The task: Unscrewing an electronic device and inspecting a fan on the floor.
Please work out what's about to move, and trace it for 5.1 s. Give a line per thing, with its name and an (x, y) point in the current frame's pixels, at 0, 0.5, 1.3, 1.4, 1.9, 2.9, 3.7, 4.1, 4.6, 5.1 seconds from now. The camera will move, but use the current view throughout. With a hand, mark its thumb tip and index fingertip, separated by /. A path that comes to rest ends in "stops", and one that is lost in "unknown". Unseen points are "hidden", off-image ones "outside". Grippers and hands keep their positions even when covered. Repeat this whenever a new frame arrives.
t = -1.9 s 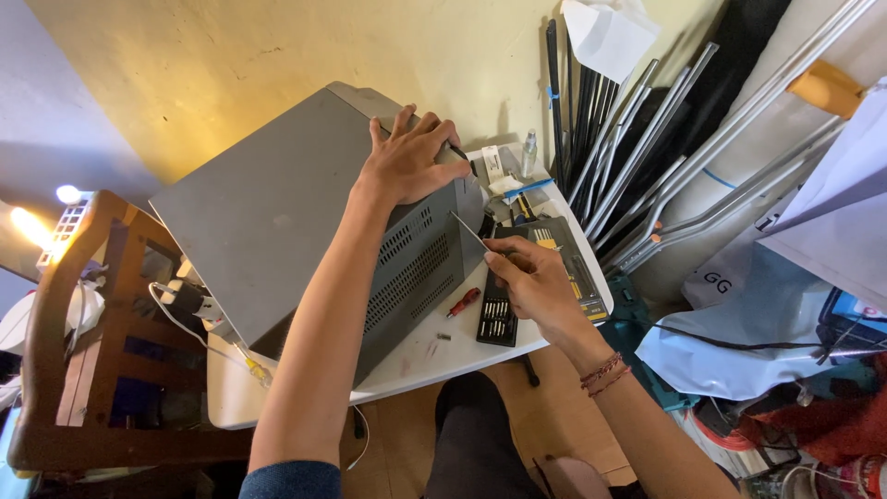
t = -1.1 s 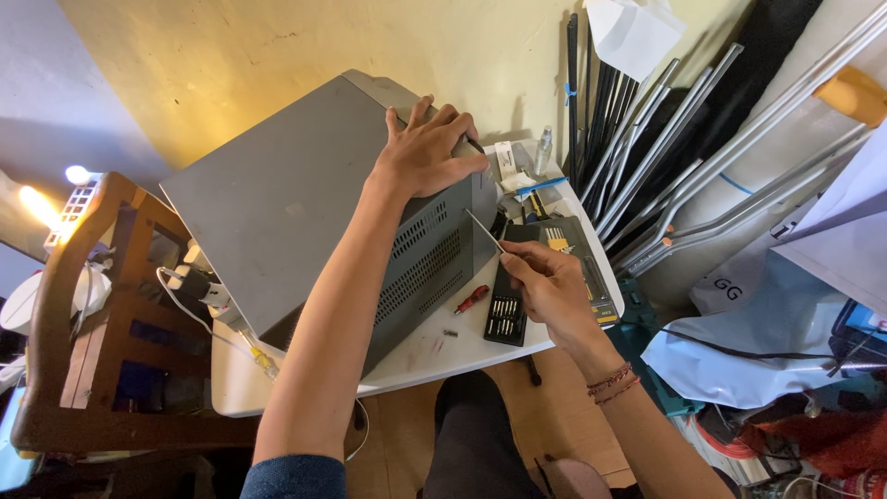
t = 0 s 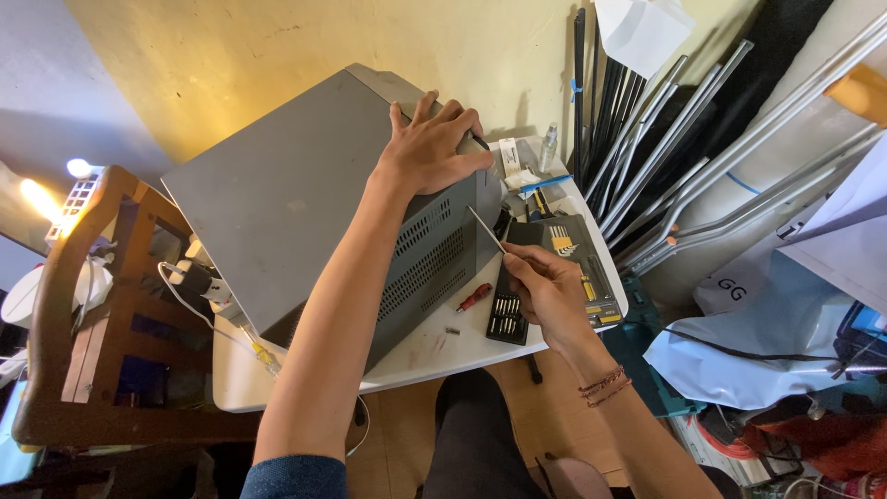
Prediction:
yellow-handled screwdriver: (504, 251) (505, 251) (507, 254) (508, 252) (505, 247) (501, 248) (504, 247) (503, 234) (547, 238) (578, 268)
right hand: (510, 260)/(498, 248) (513, 253)/(494, 245) (517, 247)/(493, 248) (518, 243)/(495, 244) (498, 256)/(496, 232) (506, 254)/(496, 234) (507, 262)/(498, 231) (522, 258)/(502, 226) (557, 261)/(554, 243) (576, 276)/(578, 258)

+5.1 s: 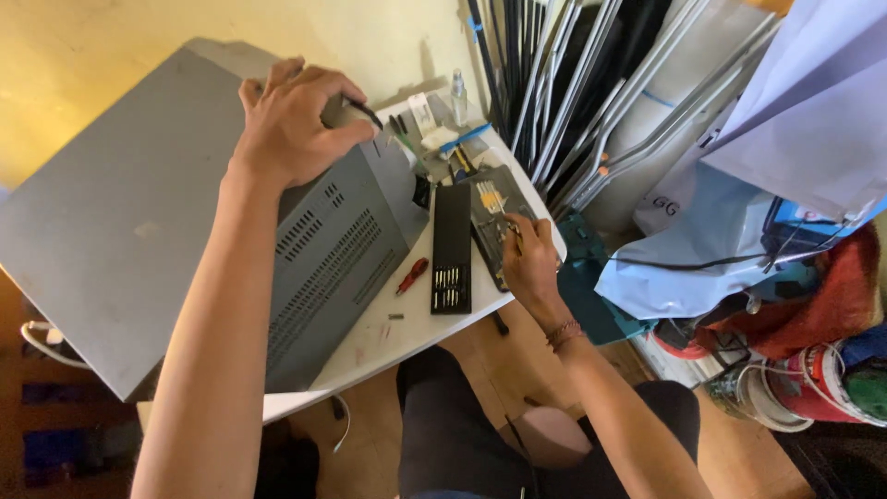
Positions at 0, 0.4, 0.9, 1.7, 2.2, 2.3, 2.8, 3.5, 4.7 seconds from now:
small red screwdriver: (412, 276) (412, 276) (412, 276) (412, 276) (412, 276) (412, 276) (409, 273) (403, 275) (433, 282)
small metal bit socket: (395, 316) (395, 316) (395, 316) hidden hidden hidden hidden hidden (420, 275)
left hand: (365, 132)/(356, 102) (370, 133)/(360, 104) (372, 130)/(360, 102) (375, 134)/(361, 102) (376, 133)/(360, 87) (380, 128)/(373, 81) (402, 296)/(399, 283) (404, 297)/(397, 296) (409, 274)/(417, 267)
right hand: (510, 234)/(508, 215) (505, 236)/(510, 220) (449, 260)/(447, 243) (409, 304)/(407, 289) (413, 296)/(404, 286) (412, 297)/(403, 286) (421, 273)/(419, 262) (414, 279)/(399, 266) (436, 295)/(427, 271)

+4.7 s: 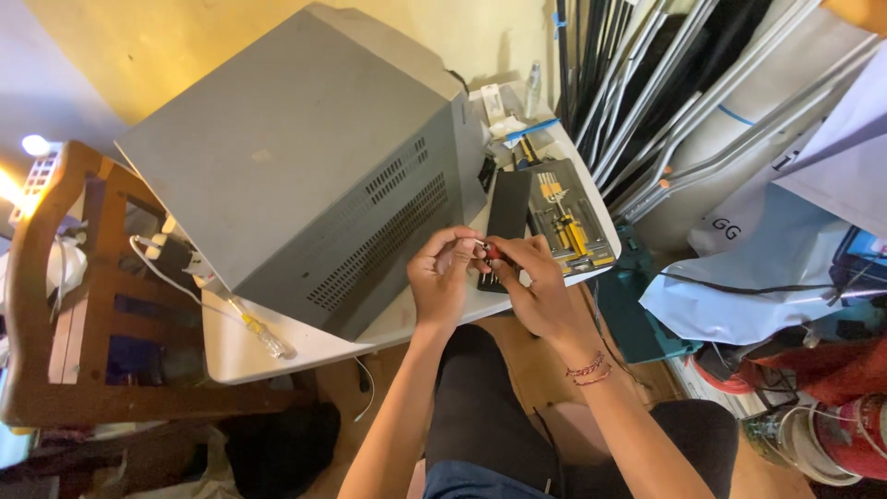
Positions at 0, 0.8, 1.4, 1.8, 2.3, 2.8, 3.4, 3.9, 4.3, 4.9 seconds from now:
small red screwdriver: (492, 251) (503, 254) (495, 206) (477, 182) (473, 178) (467, 167) (452, 162) (457, 157) (452, 161) (474, 247)
small metal bit socket: (480, 244) (488, 243) (481, 186) (453, 161) (452, 158) (449, 155) (442, 155) hidden hidden hidden
left hand: (471, 240)/(478, 236) (476, 236)/(484, 230) (388, 131)/(409, 93) (420, 113)/(421, 77) (438, 133)/(430, 81) (434, 131)/(431, 80) (431, 131)/(427, 78) (431, 131)/(429, 78) (431, 131)/(429, 77) (427, 135)/(428, 86)
right hand: (493, 263)/(488, 240) (507, 264)/(488, 246) (491, 220)/(488, 196) (469, 181)/(465, 170) (467, 177)/(460, 170) (464, 168)/(460, 171) (455, 163)/(445, 175) (448, 156)/(451, 152) (451, 157)/(448, 160) (469, 239)/(466, 238)

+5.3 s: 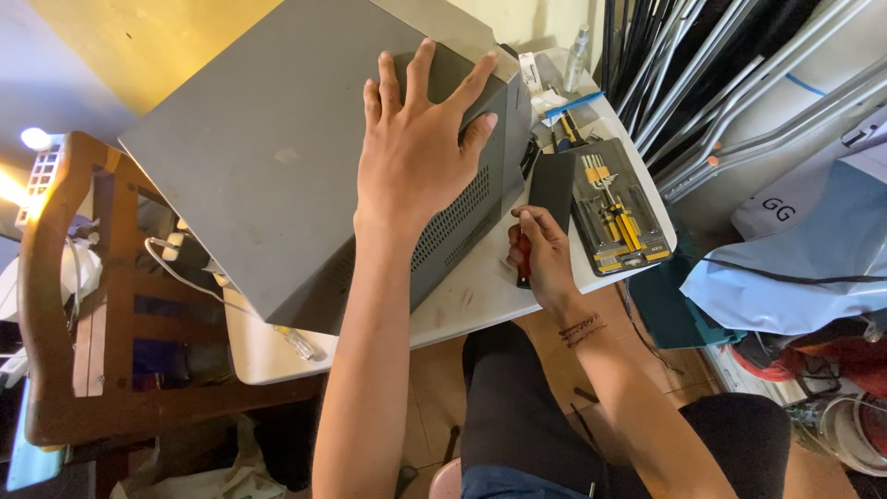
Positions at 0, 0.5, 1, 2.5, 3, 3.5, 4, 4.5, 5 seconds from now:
thin screwdriver bit: hidden hidden hidden hidden (508, 168) (510, 140) (508, 140) (504, 148) hidden
left hand: (488, 116)/(489, 57) (490, 119)/(493, 57) (490, 117)/(493, 57) (494, 116)/(503, 56) (500, 115)/(507, 55) (500, 115)/(508, 53) (500, 115)/(507, 55) (493, 127)/(514, 57) (502, 147)/(513, 138)
right hand: (525, 214)/(514, 217) (515, 219)/(508, 222) (529, 217)/(517, 216) (508, 255)/(517, 252) (521, 171)/(516, 174) (516, 151)/(514, 146) (513, 147)/(513, 141) (510, 153)/(524, 145) (515, 151)/(518, 151)

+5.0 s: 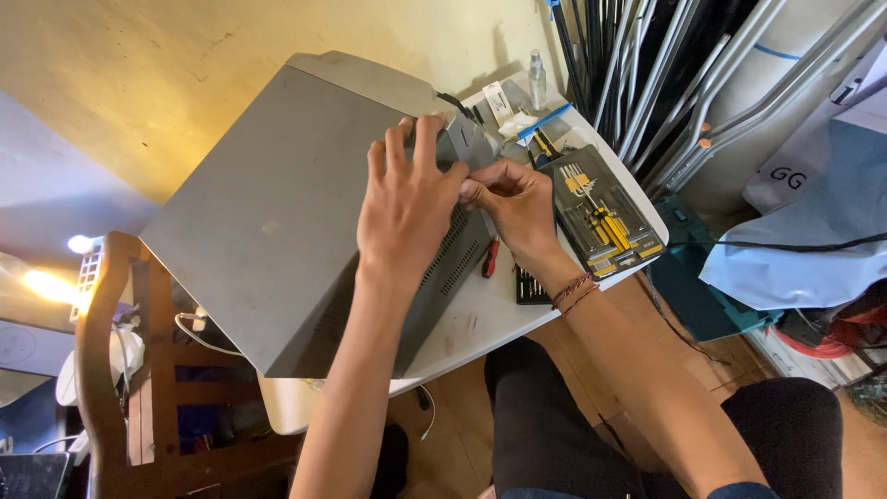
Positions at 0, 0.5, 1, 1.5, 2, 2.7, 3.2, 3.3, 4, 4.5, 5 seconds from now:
small red screwdriver: (491, 258) (491, 258) (495, 258) (524, 212) (501, 191) (479, 183) (479, 194) (470, 205) (478, 186) (474, 181) (468, 190)
left hand: (445, 188)/(453, 178) (443, 180)/(447, 182) (439, 185)/(454, 179) (443, 182)/(449, 181) (451, 179)/(453, 178) (442, 177)/(454, 162) (425, 123)/(435, 98) stops
right hand: (465, 186)/(468, 186) (489, 211)/(487, 226) (486, 264)/(485, 257) (530, 224)/(511, 212) (507, 196)/(490, 183) (493, 181)/(471, 187) (475, 191)/(473, 179) (473, 195)/(470, 178) (470, 180)/(467, 185) (466, 171)/(463, 168) (463, 183)/(464, 172)

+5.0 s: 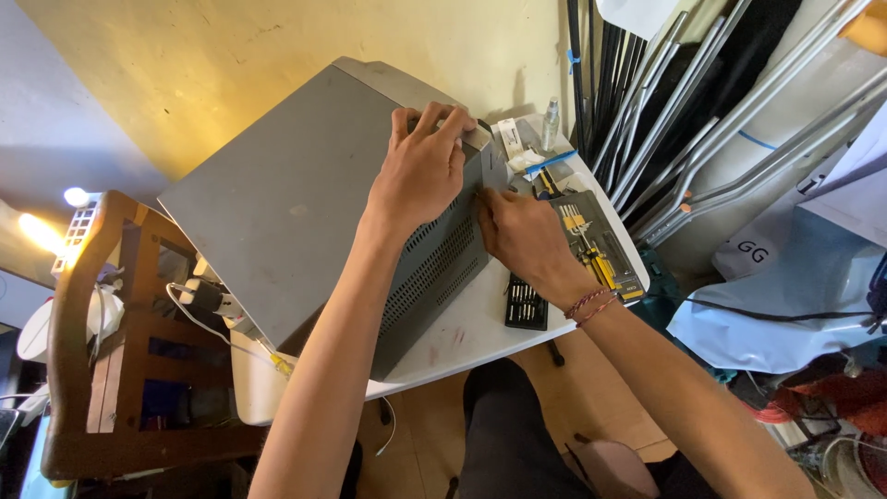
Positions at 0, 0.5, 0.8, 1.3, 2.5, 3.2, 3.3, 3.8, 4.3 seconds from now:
left hand: (457, 148)/(472, 128) (457, 149)/(472, 127) (457, 149)/(473, 130) (458, 148)/(476, 125) (462, 149)/(475, 125) (461, 148)/(474, 123) (460, 148)/(475, 124) (456, 143)/(467, 122) (385, 73)/(342, 76)
right hand: (480, 206)/(482, 196) (482, 206)/(481, 196) (481, 209)/(484, 197) (479, 196)/(477, 218) (488, 208)/(495, 202) (483, 201)/(483, 197) (482, 202)/(483, 195) (494, 200)/(482, 210) (499, 197)/(497, 212)

